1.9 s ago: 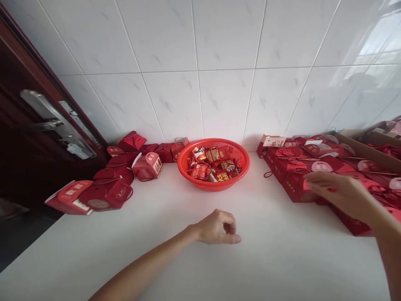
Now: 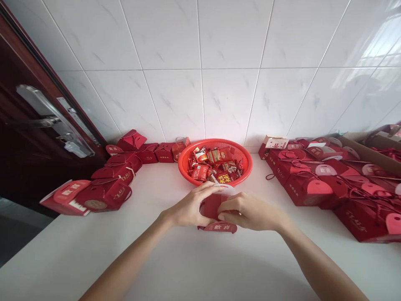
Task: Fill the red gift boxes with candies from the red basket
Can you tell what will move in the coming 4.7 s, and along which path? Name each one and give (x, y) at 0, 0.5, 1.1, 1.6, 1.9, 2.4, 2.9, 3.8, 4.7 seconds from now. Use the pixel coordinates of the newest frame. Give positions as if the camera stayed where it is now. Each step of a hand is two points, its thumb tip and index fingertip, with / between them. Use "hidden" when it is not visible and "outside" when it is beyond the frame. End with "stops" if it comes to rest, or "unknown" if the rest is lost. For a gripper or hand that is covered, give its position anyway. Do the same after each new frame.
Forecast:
red gift box with cream label: (217, 211) (223, 213) (217, 221) stops
large orange-red candy packet: (201, 172) (201, 172) (201, 172) (201, 172) (201, 172) (205, 170) (215, 160) (240, 152) (232, 155)
left hand: (220, 222)/(229, 189) (221, 215)/(224, 193) (194, 210)/(214, 195) (193, 214)/(209, 195) (205, 199)/(212, 194) (208, 179)/(204, 170) (208, 160)/(215, 153) (205, 168)/(209, 166) (214, 165)/(211, 161)
right hand: (222, 216)/(230, 226) (231, 232)/(233, 210) (226, 215)/(226, 208) (229, 217)/(223, 199) (229, 192)/(227, 193) (230, 153)/(231, 157) (224, 157)/(224, 158) (245, 144)/(242, 148) (234, 152)/(236, 152)

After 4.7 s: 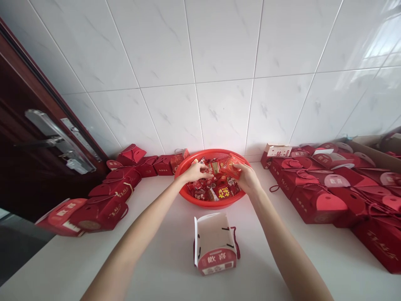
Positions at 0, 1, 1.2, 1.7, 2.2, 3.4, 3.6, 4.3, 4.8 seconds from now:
large orange-red candy packet: (231, 167) (235, 167) (235, 167) (234, 168) (235, 167) (236, 167) (234, 167) (240, 164) (240, 163)
dark red and white wrapped candy: hidden hidden hidden hidden hidden (213, 167) (219, 165) (230, 162) (229, 162)
left hand: (213, 178)/(210, 173) (201, 187)/(207, 184) (204, 192)/(207, 188) (211, 187)/(215, 184) (203, 179)/(213, 170) (214, 171)/(211, 173) (220, 168)/(218, 170) (203, 189)/(208, 184) (208, 196)/(208, 190)

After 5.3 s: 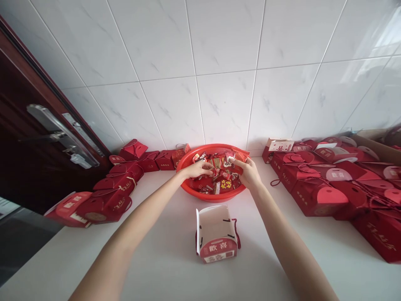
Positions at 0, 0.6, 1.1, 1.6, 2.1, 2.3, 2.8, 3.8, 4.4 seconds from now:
small pale wrapped candy: hidden (213, 163) (218, 160) (229, 162) stops
left hand: (216, 174)/(214, 172) (215, 164)/(212, 164) (215, 155)/(212, 158) (228, 156)/(224, 161) (205, 196)/(211, 190) (207, 194)/(209, 190) (206, 172)/(209, 168) (199, 187)/(209, 189) (198, 191)/(205, 191)

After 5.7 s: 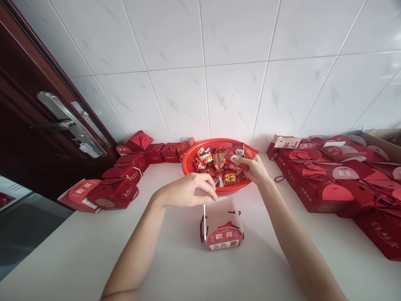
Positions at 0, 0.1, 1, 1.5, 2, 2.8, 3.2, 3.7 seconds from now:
large orange-red candy packet: (249, 154) (249, 154) (241, 156) (239, 160) (238, 162) (220, 165) (218, 178) (220, 195)
dark red and white wrapped candy: (239, 152) (238, 152) (223, 159) (222, 165) (217, 179) hidden hidden (213, 221)
small pale wrapped candy: (235, 159) (234, 160) (219, 174) hidden hidden hidden hidden hidden
left hand: (212, 200)/(216, 204) (211, 204)/(216, 209) (213, 171)/(214, 167) (215, 179)/(216, 173) (208, 178)/(203, 186) (214, 176)/(214, 169) (210, 205)/(214, 203) unknown
right hand: (232, 158)/(235, 152) (232, 158)/(234, 152) (224, 167)/(220, 158) (224, 172)/(220, 167) (224, 176)/(222, 168) (222, 169)/(217, 165) (220, 180)/(216, 166) (222, 197)/(219, 194)

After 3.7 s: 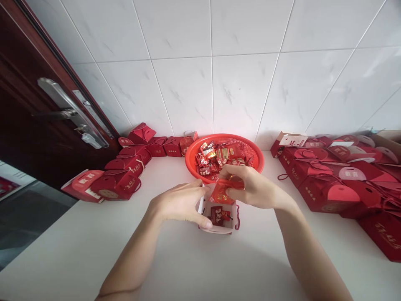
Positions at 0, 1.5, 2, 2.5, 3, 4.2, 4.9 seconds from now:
large orange-red candy packet: (225, 191) (219, 208) (219, 208) hidden hidden hidden hidden
right hand: (227, 192)/(224, 189) (233, 218)/(232, 210) (225, 212)/(227, 203) (220, 224)/(217, 214) (226, 218)/(217, 218) (241, 211)/(230, 210) (235, 211)/(237, 215)

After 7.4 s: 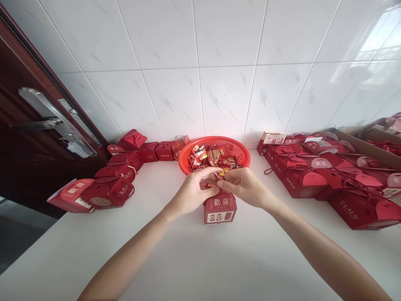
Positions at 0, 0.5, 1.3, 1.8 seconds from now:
red gift box with cream label: (220, 206) (247, 202) (253, 208) (255, 201)
left hand: (220, 187)/(224, 172) (240, 190)/(242, 175) (252, 202)/(246, 199) (260, 201)/(257, 185)
right hand: (219, 183)/(232, 191) (246, 181)/(254, 185) (253, 188)/(256, 189) (266, 182)/(269, 187)

